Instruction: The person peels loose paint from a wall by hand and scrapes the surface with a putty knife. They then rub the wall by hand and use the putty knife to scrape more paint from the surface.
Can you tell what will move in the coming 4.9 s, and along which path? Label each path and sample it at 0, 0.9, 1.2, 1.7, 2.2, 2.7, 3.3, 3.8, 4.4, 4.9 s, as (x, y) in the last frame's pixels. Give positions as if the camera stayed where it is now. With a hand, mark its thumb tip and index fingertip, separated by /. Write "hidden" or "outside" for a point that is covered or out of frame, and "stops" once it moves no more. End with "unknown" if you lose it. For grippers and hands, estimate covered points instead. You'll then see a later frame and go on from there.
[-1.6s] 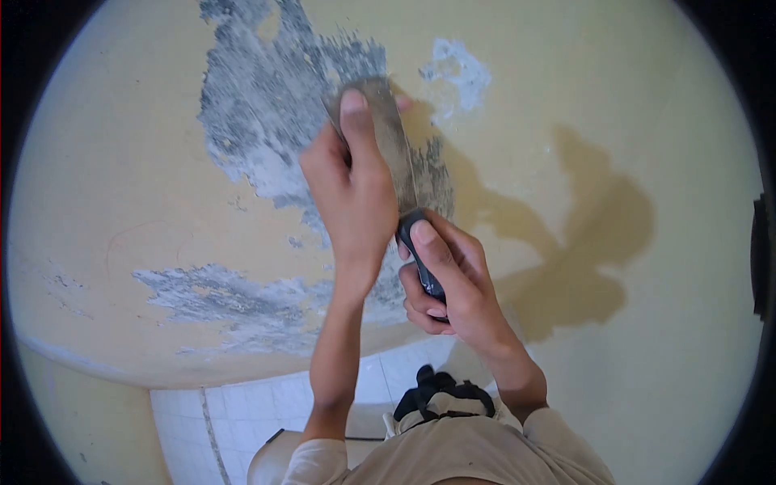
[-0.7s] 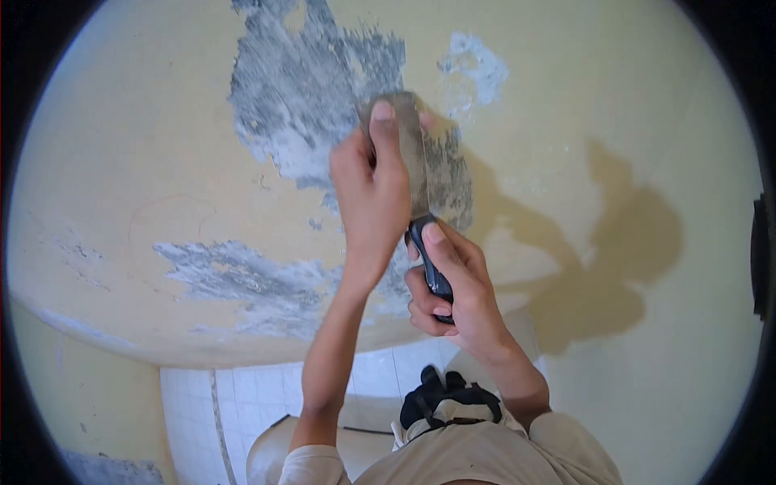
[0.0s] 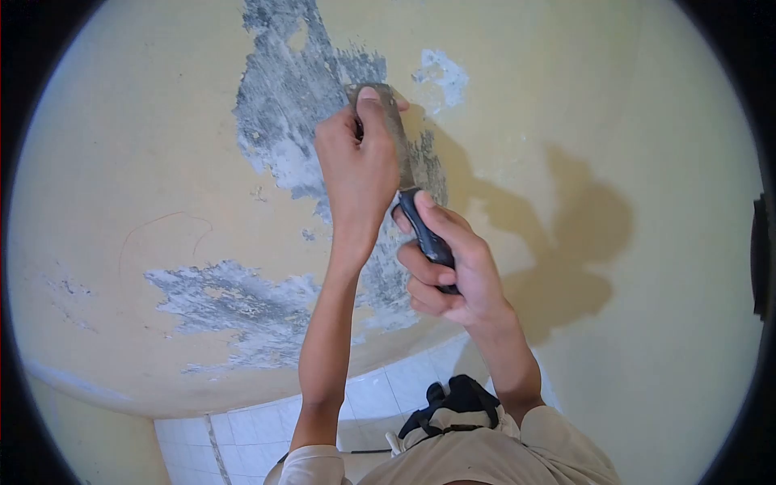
metal putty knife with black handle: (405, 182) (413, 196) (411, 196) (419, 169) (429, 199) (425, 213) (415, 188) (415, 187) (410, 177) (408, 158)
left hand: (373, 95)/(399, 112) (370, 111)/(399, 122) (365, 109)/(399, 118) (372, 97)/(409, 108) (378, 120)/(415, 133) (380, 143)/(414, 158) (374, 118)/(411, 140) (373, 108)/(410, 129) (367, 106)/(408, 128) (353, 79)/(396, 98)
right hand: (431, 196)/(408, 233) (434, 200)/(420, 239) (434, 200)/(422, 240) (447, 179)/(431, 218) (452, 200)/(446, 242) (441, 221)/(437, 255) (433, 200)/(425, 237) (434, 194)/(422, 233) (438, 203)/(421, 241) (434, 168)/(424, 212)

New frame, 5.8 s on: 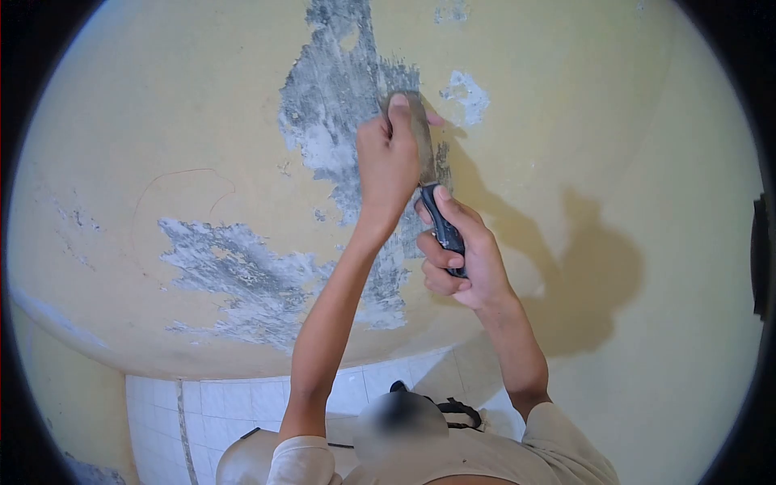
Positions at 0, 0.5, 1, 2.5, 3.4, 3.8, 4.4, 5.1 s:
metal putty knife with black handle: (428, 179) (448, 132) (471, 251) (315, 193) (322, 140) (328, 157) (336, 118) (345, 134)
left hand: (405, 85)/(434, 113) (411, 46)/(426, 59) (430, 209)/(450, 210) (302, 96)/(349, 110) (302, 58)/(352, 74) (306, 54)/(358, 71) (307, 37)/(361, 47) (312, 49)/(365, 56)
right hand: (450, 177)/(429, 212) (470, 153)/(441, 180) (473, 278)/(465, 266) (286, 205)/(301, 217) (281, 167)/(300, 177) (285, 161)/(302, 170) (288, 139)/(306, 157) (298, 153)/(316, 164)

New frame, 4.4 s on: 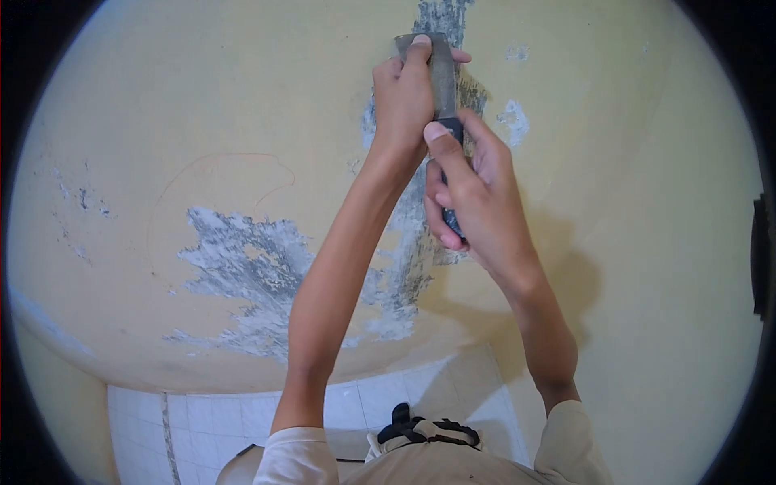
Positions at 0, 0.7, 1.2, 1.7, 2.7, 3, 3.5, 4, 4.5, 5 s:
metal putty knife with black handle: (450, 126) (454, 141) (463, 146) (472, 141) (452, 153) (454, 146) (464, 133) (516, 244) (489, 327) (431, 188)
left hand: (422, 48)/(458, 69) (422, 60)/(458, 78) (431, 50)/(468, 72) (433, 55)/(474, 76) (419, 56)/(459, 82) (427, 51)/(463, 69) (434, 44)/(471, 67) (458, 143)/(454, 91) (389, 104)/(392, 47) (404, 161)/(398, 151)
right hand: (430, 134)/(429, 154) (436, 148)/(434, 162) (448, 135)/(445, 148) (461, 133)/(457, 149) (434, 144)/(432, 157) (434, 134)/(433, 146) (445, 126)/(442, 137) (511, 256)/(501, 258) (483, 331)/(479, 337) (441, 205)/(424, 221)

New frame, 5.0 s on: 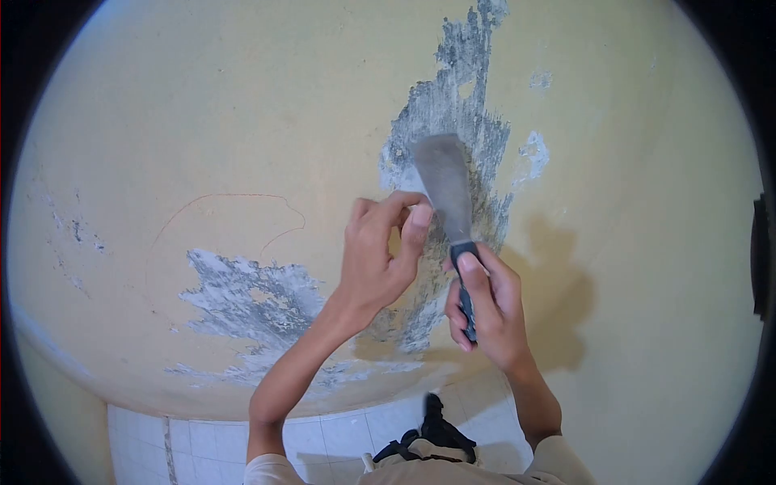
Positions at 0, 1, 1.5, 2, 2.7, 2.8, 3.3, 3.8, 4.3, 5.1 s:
metal putty knife with black handle: (460, 235) (459, 191) (462, 180) (466, 187) (478, 212) (475, 171) (471, 191) (492, 175) (490, 201) (543, 296)
left hand: (430, 205)/(420, 193) (443, 104)/(482, 121) (440, 92)/(477, 105) (440, 90)/(479, 104) (449, 106)/(481, 116) (447, 76)/(481, 87) (439, 87)/(481, 105) (462, 78)/(500, 94) (464, 93)/(502, 104) (405, 98)/(431, 59)
right hand: (472, 255)/(451, 271) (458, 209)/(440, 236) (463, 196)/(439, 223) (468, 190)/(443, 218) (484, 205)/(463, 237) (485, 175)/(461, 207) (473, 195)/(454, 227) (498, 170)/(471, 200) (495, 190)/(472, 221) (547, 309)/(525, 318)

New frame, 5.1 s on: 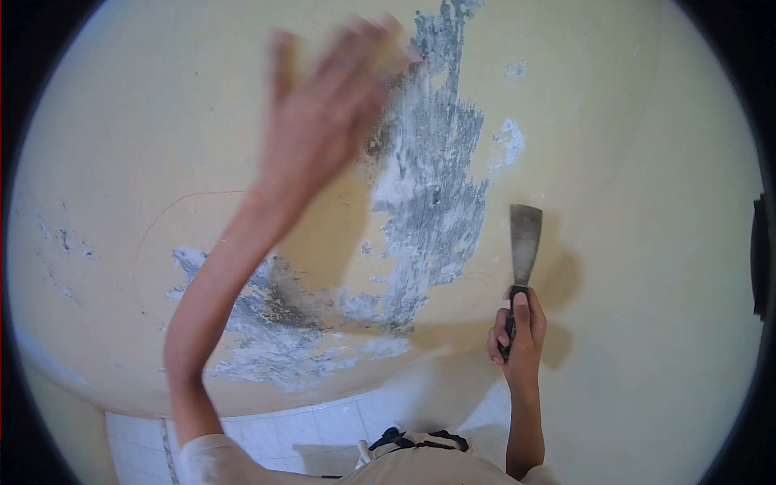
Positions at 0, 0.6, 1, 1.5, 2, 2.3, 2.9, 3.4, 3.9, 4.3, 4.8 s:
metal putty knife with black handle: (520, 279) (500, 349) (505, 310) (449, 153) (451, 136) (454, 140) (451, 149) (453, 150) (458, 146) (452, 157) (431, 135)
left hand: (377, 91)/(403, 52) (425, 168)/(442, 119) (383, 201)/(370, 154) (265, 319)/(229, 303) (267, 318)/(223, 307) (268, 318)/(224, 309) unknown
right hand: (524, 292)/(503, 301) (503, 358)/(493, 366) (508, 330)/(494, 320) (460, 192)/(476, 136) (454, 194)/(445, 134) (462, 192)/(450, 126) (453, 205)/(442, 142) (448, 203)/(442, 142) (451, 202)/(446, 141) (449, 199)/(439, 138) (437, 179)/(422, 121)

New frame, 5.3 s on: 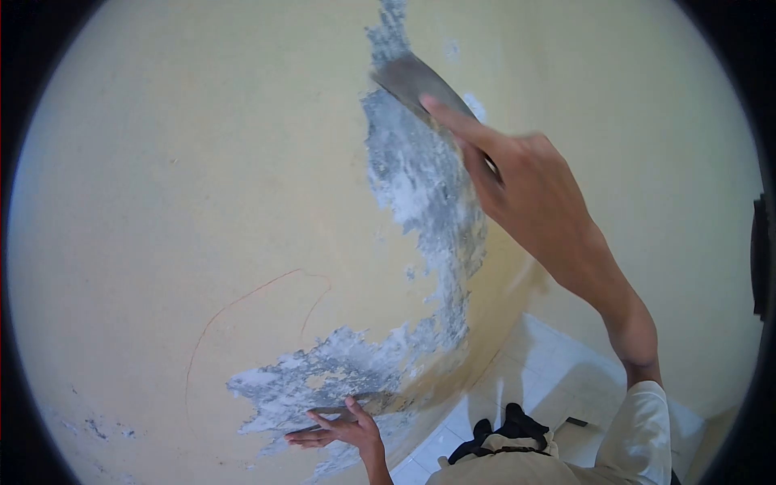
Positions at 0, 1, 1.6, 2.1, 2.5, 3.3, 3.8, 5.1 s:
metal putty knife with black handle: (453, 113) (472, 112) (471, 116) (473, 123) (479, 127) (469, 110) (474, 123) (537, 352)
right hand: (475, 148)/(437, 106) (486, 139)/(446, 93) (490, 163)/(454, 116) (492, 163)/(456, 121) (492, 162)/(455, 123) (489, 146)/(448, 106) (487, 153)/(445, 110) (538, 356)/(534, 347)

